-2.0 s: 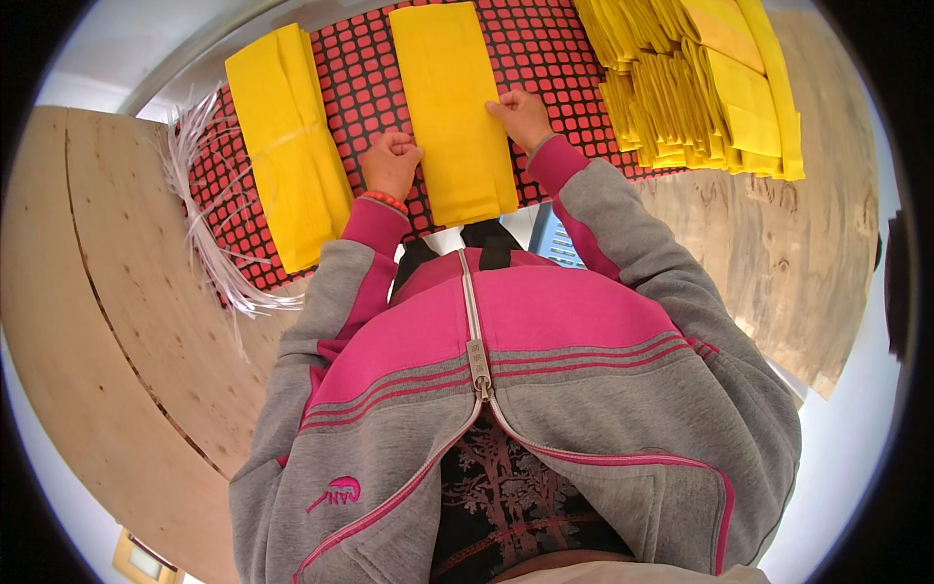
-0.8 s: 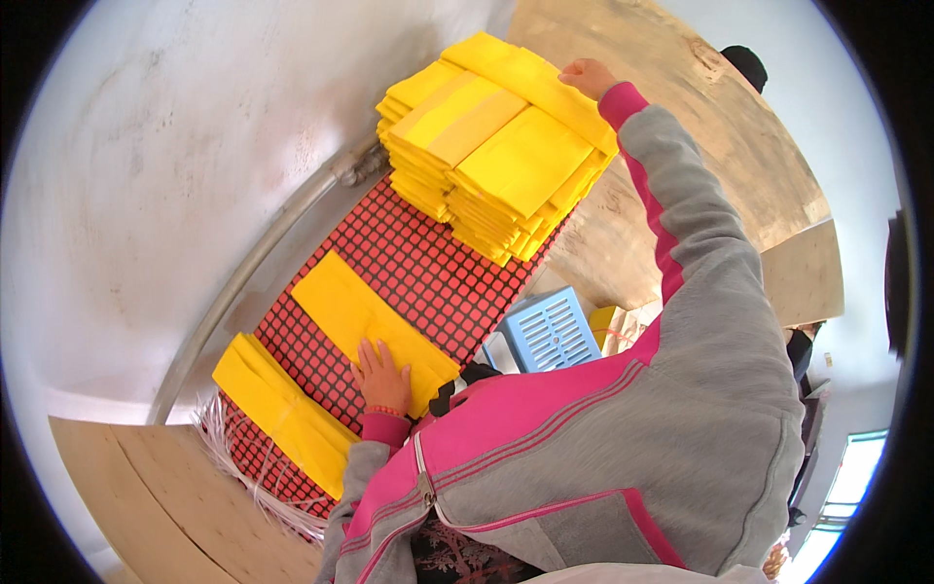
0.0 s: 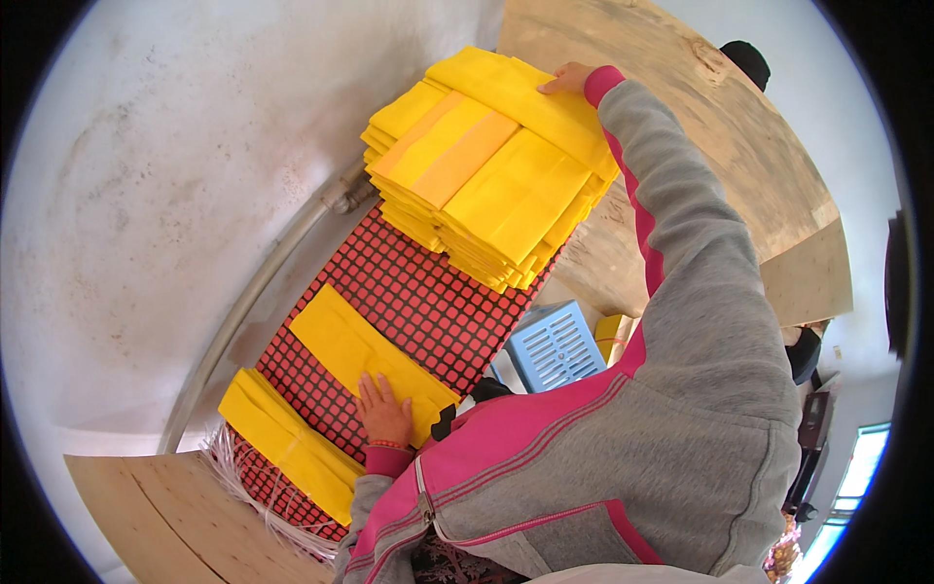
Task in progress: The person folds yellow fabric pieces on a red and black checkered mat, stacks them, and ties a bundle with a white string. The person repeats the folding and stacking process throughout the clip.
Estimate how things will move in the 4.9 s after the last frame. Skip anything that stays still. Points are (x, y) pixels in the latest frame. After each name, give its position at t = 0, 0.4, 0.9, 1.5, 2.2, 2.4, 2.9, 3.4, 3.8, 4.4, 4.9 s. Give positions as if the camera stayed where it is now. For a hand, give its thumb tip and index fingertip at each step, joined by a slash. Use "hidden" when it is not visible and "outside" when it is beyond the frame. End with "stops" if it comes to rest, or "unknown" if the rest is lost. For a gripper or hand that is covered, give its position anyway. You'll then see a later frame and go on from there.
folded yellow fabric piece: (525, 99) (538, 126) (518, 157) (357, 355) (370, 365) (372, 365) (366, 366) (370, 368) (371, 367) (372, 365) (376, 372)
left hand: (408, 401)/(379, 375) (407, 402)/(378, 376) (396, 399)/(366, 375) (373, 390)/(382, 368) (387, 393)/(387, 379) (387, 393)/(388, 378) (383, 393)/(379, 378) (384, 394)/(380, 380) (387, 393)/(383, 379) (383, 399)/(389, 396) (387, 408)/(391, 409)
right hand: (540, 92)/(554, 84) (542, 98)/(538, 105) (539, 120)/(518, 112) (377, 314)/(362, 297) (378, 344)/(371, 337) (381, 346)/(377, 341) (383, 341)/(374, 333) (380, 345)/(373, 338) (385, 345)/(379, 337) (389, 343)/(385, 336) (400, 345)/(403, 346)

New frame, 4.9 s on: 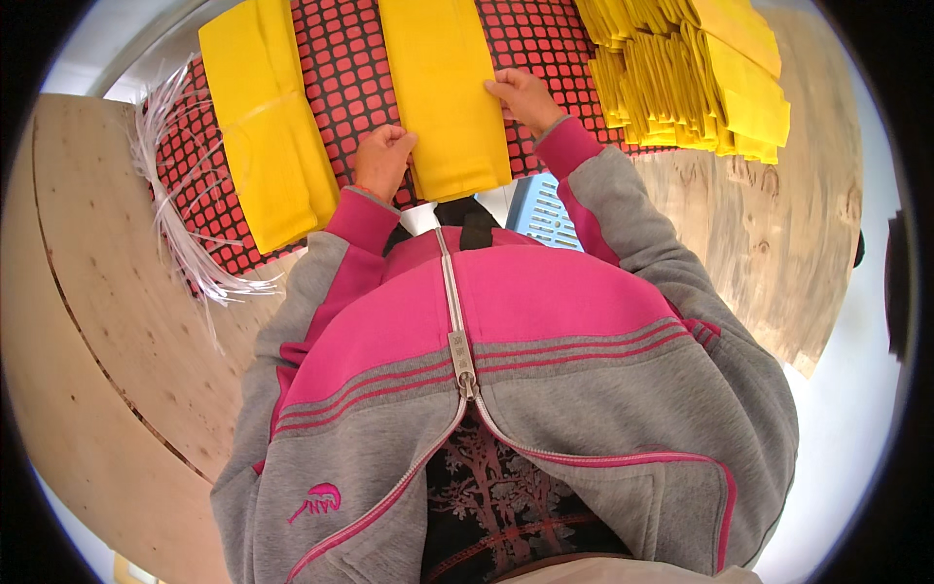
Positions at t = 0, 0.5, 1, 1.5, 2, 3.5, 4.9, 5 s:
folded yellow fabric piece: (749, 96) (749, 96) (749, 96) (749, 96) (749, 96) (739, 91) (462, 69) (454, 78)
left hand: (412, 134)/(413, 139) (406, 139)/(400, 142) (407, 141)/(400, 140) (409, 149)/(402, 144) (402, 163)/(395, 155) (379, 165)/(376, 158) (434, 130)/(461, 120) (439, 140)/(455, 127)
right hand: (485, 82)/(481, 86) (484, 86)/(482, 93) (492, 101)/(494, 110) (525, 114)/(521, 123) (526, 108)/(523, 115) (758, 120)/(748, 110) (483, 61)/(467, 46) (472, 64)/(456, 49)

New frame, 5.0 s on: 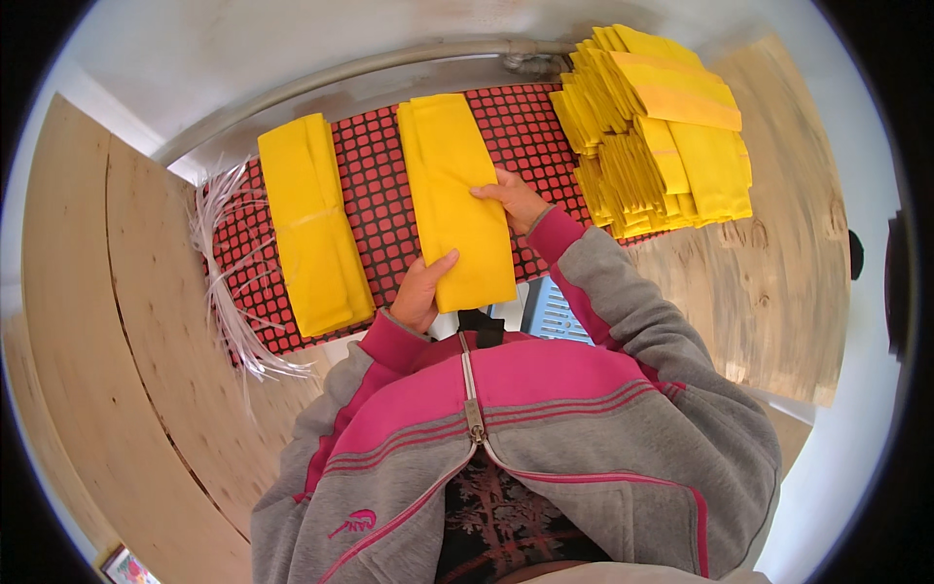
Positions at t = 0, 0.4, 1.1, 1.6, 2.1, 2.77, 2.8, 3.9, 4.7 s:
left hand: (450, 252)/(463, 241) (439, 250)/(453, 245) (411, 273)/(429, 277) (446, 296)/(448, 294) (445, 295)/(448, 303) (483, 265)/(476, 226) (486, 264)/(479, 224) unknown
right hand: (474, 187)/(462, 174) (475, 184)/(465, 182) (482, 179)/(471, 181) (491, 196)/(490, 200) (489, 199)/(491, 204) (502, 219)/(508, 220) (506, 225)/(511, 225) (719, 126)/(707, 135) (706, 96)/(703, 97)

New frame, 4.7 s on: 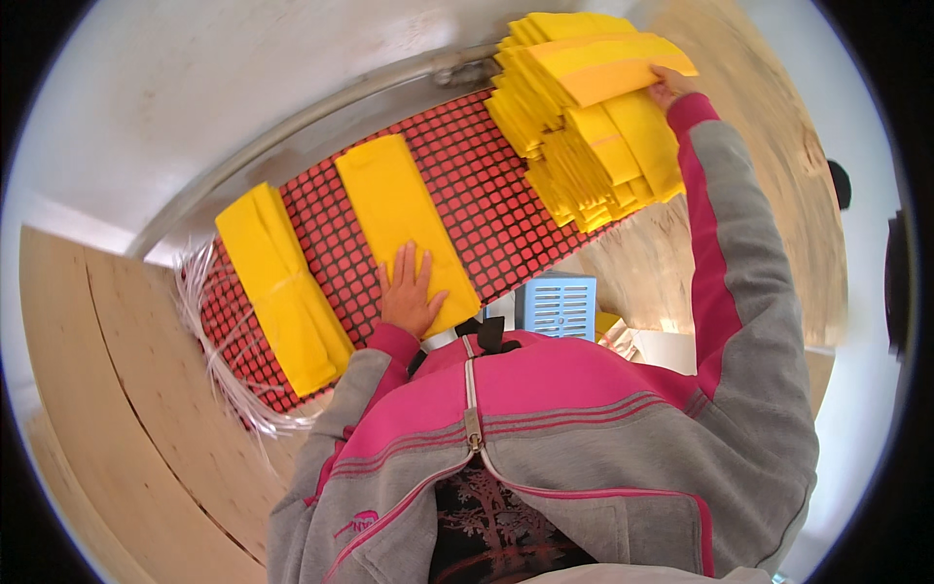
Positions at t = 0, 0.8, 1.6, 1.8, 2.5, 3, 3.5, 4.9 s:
orange and yellow striped fabric piece: (610, 66) (441, 187) (416, 237) (409, 229) (416, 227) (426, 228) (427, 228) (418, 226)
left hand: (444, 293)/(426, 254) (350, 221)/(416, 203) (412, 261)/(411, 239) (410, 261)/(407, 237) (394, 284)/(394, 271) (400, 325)/(401, 318) (415, 325)/(413, 318) (390, 275)/(408, 270)
right hand: (647, 60)/(644, 61) (476, 107)/(459, 102) (437, 183)/(430, 184) (434, 176)/(424, 174) (433, 181)/(425, 182) (436, 176)/(431, 181) (437, 176)/(430, 181) (439, 190)/(444, 195)

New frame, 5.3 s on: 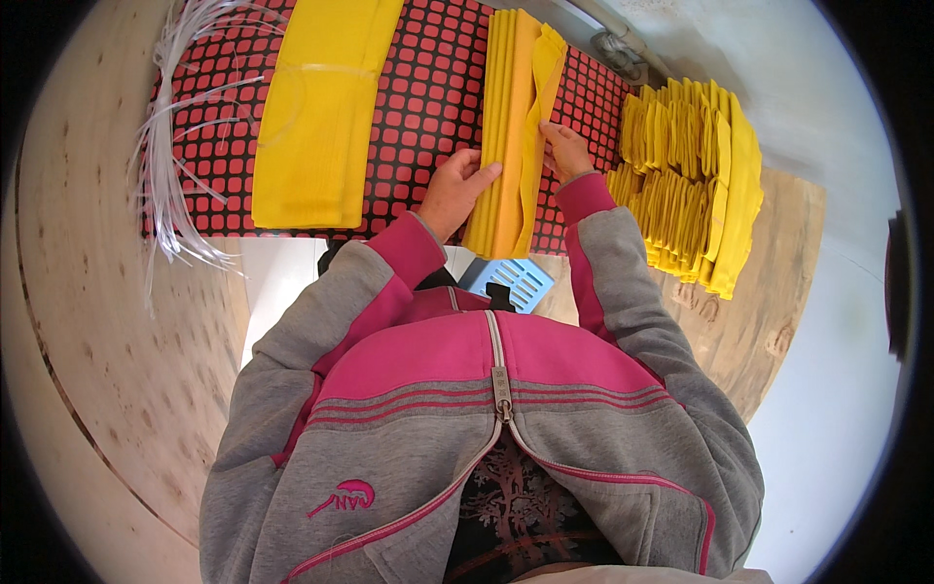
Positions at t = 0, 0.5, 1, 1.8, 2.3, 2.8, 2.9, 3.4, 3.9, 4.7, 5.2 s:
orange and yellow striped fabric piece: (528, 131) (534, 131) (533, 132) (527, 133) (494, 135) (471, 134) (462, 129) (449, 93) stops
folded yellow fabric piece: (740, 190) (740, 190) (740, 190) (740, 190) (740, 190) (740, 190) (740, 190) (740, 190) (731, 200) (735, 204) (748, 221)
left hand: (496, 165)/(496, 158) (514, 181)/(502, 146) (509, 181)/(486, 129) (502, 181)/(480, 130) (477, 177)/(439, 135) (454, 174)/(429, 140) (450, 173)/(434, 141) (449, 154)/(436, 122) (669, 195)/(664, 184) (725, 175)/(714, 174) (721, 211)/(714, 196)
right hand: (544, 120)/(536, 126) (547, 123)/(538, 125) (547, 123)/(538, 124) (545, 123)/(537, 125) (540, 123)/(533, 130) (560, 185)/(565, 174) (576, 212)/(585, 196) (750, 266)/(750, 265) (728, 214)/(732, 218) (734, 199)/(724, 203) (751, 216)/(728, 196)

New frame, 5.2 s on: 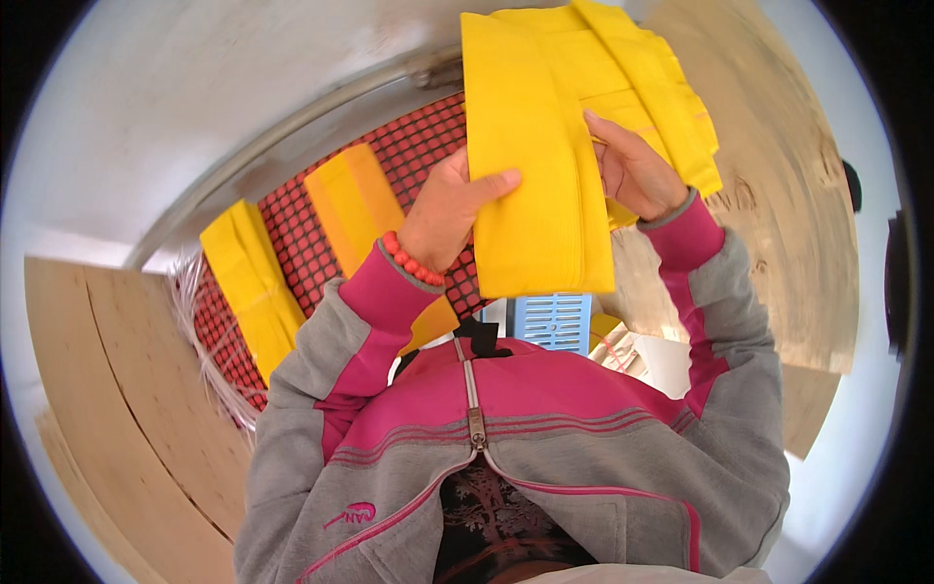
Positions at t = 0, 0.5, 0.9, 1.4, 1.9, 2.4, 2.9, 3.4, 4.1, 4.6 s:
folded yellow fabric piece: (534, 153) (379, 258) (367, 255) (372, 255) (372, 252) (381, 253) (387, 256) (389, 256) (380, 242) (380, 242)
left hand: (513, 172)/(521, 151) (401, 294)/(407, 269) (388, 288)/(392, 265) (389, 291)/(394, 278) (387, 292)/(387, 282) (354, 306)/(370, 305) (365, 316)/(370, 314) (376, 317)/(379, 315) (417, 307)/(396, 271) (422, 309)/(406, 272)
right hand: (586, 116)/(550, 125) (399, 209)/(387, 205) (391, 215)/(385, 208) (402, 217)/(396, 214) (406, 214)/(402, 211) (406, 218)/(401, 215) (409, 215)/(406, 214) (410, 213)/(407, 211) (430, 255)/(428, 240) (678, 92)/(686, 88)

